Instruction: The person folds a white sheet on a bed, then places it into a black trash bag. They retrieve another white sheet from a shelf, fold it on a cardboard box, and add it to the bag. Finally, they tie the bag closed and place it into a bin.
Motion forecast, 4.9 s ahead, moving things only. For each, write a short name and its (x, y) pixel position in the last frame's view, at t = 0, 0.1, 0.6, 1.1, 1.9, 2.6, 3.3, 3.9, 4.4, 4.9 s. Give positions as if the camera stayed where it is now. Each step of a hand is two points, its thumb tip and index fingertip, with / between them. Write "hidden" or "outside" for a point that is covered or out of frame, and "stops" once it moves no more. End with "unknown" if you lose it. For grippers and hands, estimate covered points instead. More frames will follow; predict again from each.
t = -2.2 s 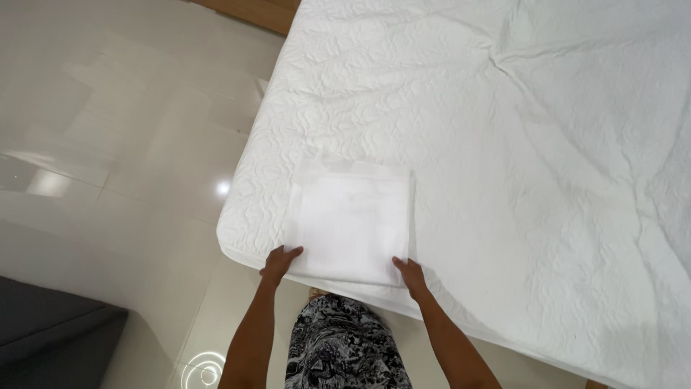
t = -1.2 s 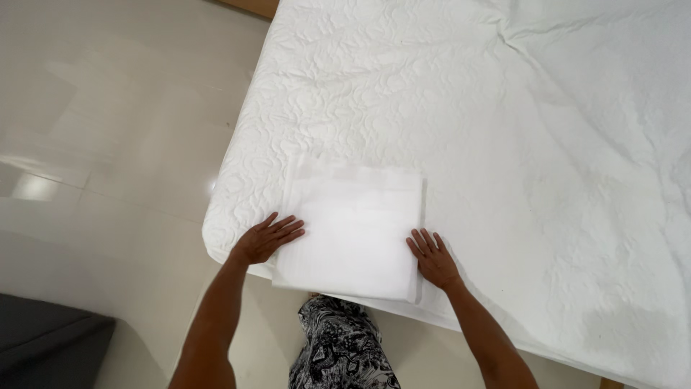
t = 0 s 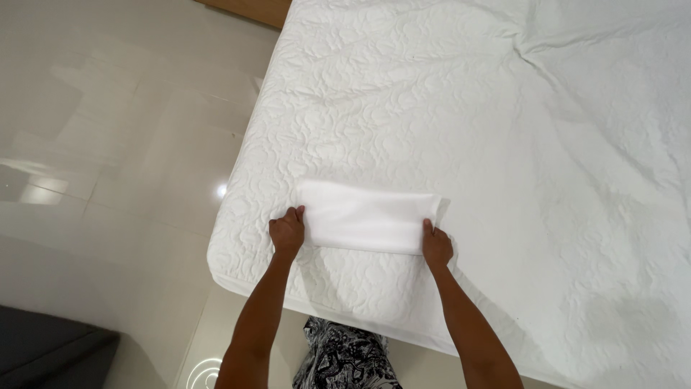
white foam sheet: (367, 218) (367, 219) (369, 214) (347, 208) (337, 215) (335, 223) (331, 243) outside outside outside
left hand: (302, 206)/(296, 222) (303, 207)/(296, 222) (379, 218)/(373, 193) (359, 229)/(362, 205) (326, 266)/(320, 256) (318, 241)/(293, 219) (308, 268)/(275, 238) outside outside outside
right hand: (425, 219)/(426, 235) (424, 218)/(427, 233) (422, 223)/(433, 228) (379, 219)/(385, 214) (322, 224)/(317, 210) (317, 203)/(332, 183) (316, 231)/(314, 219) outside outside outside

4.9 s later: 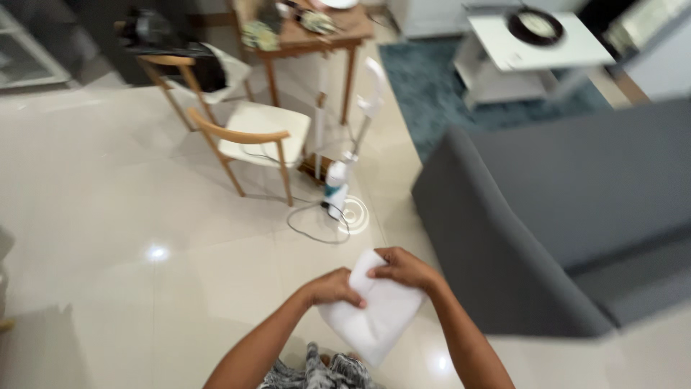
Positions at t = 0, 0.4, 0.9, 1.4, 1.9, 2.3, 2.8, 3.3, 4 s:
white foam sheet: (374, 306) (266, 243) (134, 161) (87, 71) (87, 11) outside (141, 5) (137, 1) outside
black trash bag: (178, 52) (178, 52) (178, 52) (178, 52) (178, 52) (186, 61) (192, 72) (207, 82) (188, 57)
left hand: (361, 307)/(366, 293) (259, 253)/(262, 244) (128, 174)/(143, 165) (89, 83)/(93, 82) (90, 21)/(92, 23) (121, 8)/(124, 11) (139, 16)/(139, 19) (137, 19)/(136, 16) outside
right hand: (369, 274)/(367, 268) (287, 226)/(280, 201) (132, 142)/(134, 138) (161, 48)/(163, 54) (149, 42)/(149, 40) (161, 51)/(164, 46) (167, 37)/(187, 41) (186, 38)/(191, 29) outside

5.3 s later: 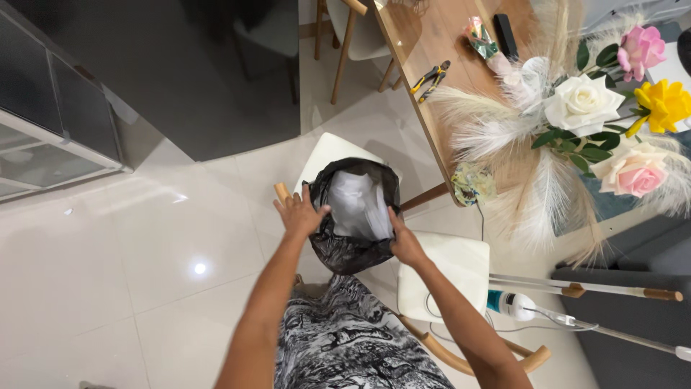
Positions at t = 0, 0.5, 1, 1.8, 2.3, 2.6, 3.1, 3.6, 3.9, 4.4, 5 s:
black trash bag: (352, 216) (353, 209) (376, 201) stops
translucent white foam sheet: (124, 90) (124, 90) (124, 90) (124, 90) (124, 90) (124, 90) (124, 90) (124, 90) (123, 68) outside outside
left hand: (326, 210)/(305, 190) (267, 199)/(265, 200) (186, 189)/(184, 188) (8, 107)/(5, 99) outside (4, 32)/(3, 23) outside outside outside outside outside
right hand: (396, 242)/(390, 207) (411, 248)/(416, 213) (254, 199)/(253, 174) (89, 115)/(92, 104) (74, 62)/(83, 51) (87, 54)/(92, 43) (79, 54)/(88, 48) (76, 51)/(94, 46) (34, 11)/(56, 12) outside outside

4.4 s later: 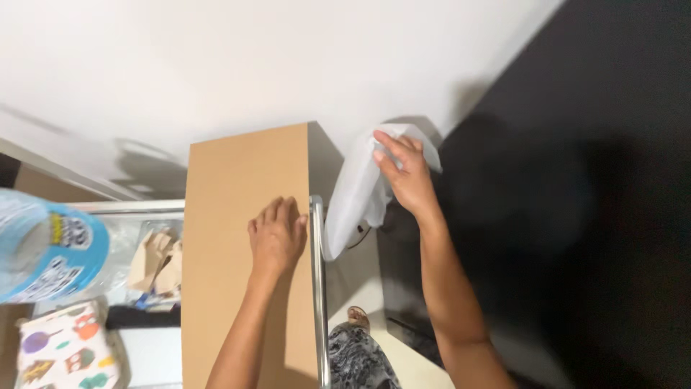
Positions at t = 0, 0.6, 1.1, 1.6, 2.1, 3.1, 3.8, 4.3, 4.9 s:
translucent white foam sheet: (369, 184) (389, 221) (402, 286) (396, 320) (394, 372) outside outside outside outside
flat brown cardboard: (248, 259) (239, 264) (273, 241) (267, 237) (275, 240) stops
left hand: (302, 217)/(289, 197) (321, 296)/(306, 251) (335, 257)/(326, 234) (357, 279)/(357, 260) outside outside outside outside outside
right hand: (376, 158)/(377, 137) (423, 274)/(421, 251) (438, 379)/(434, 351) outside outside outside outside outside outside

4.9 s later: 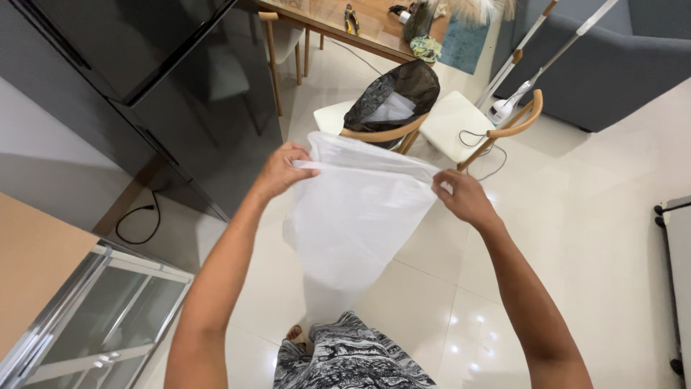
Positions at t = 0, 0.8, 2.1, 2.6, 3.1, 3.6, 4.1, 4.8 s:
translucent white foam sheet: (354, 216) (398, 202) (421, 185) (448, 149) (409, 154) (359, 178) (345, 174) (307, 175)
left hand: (317, 175)/(311, 164) (356, 149)/(350, 152) (362, 175)/(356, 157) (377, 178)/(381, 175) (353, 159)/(358, 163) (299, 155)/(281, 142) (282, 188)/(276, 140) (199, 158)/(204, 164)
right hand: (434, 187)/(436, 183) (466, 206)/(472, 205) (447, 131)/(450, 124) (552, 109)/(594, 81) (440, 209)/(424, 200) (439, 184)/(453, 163) (411, 181)/(416, 155) (378, 121)/(380, 120)

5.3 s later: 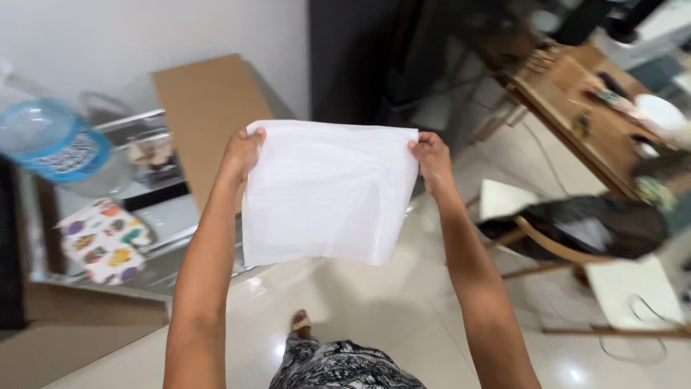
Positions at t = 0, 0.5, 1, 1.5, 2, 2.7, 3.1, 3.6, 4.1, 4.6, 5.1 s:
translucent white foam sheet: (327, 191) (252, 160) (241, 153) (240, 154) (242, 147) (240, 154) (239, 157) (244, 144) (245, 126) (214, 45) (239, 140)
left hand: (263, 130)/(268, 131) (182, 132)/(186, 137) (180, 143)/(149, 142) (192, 182)/(187, 190) (238, 166)/(225, 151) (239, 198)/(238, 193) (271, 156)/(263, 145) (227, 128)/(216, 98) (205, 122)/(204, 122) (163, 72)/(163, 65) (195, 168)/(199, 175)
right hand: (410, 141)/(413, 137) (299, 103)/(307, 103) (290, 137)/(307, 133) (294, 156)/(295, 160) (298, 136)/(300, 138) (300, 161)/(307, 157) (291, 147)/(298, 151) (285, 129)/(282, 128) (301, 99)/(275, 115) (265, 69)/(265, 65) (278, 145)/(293, 151)

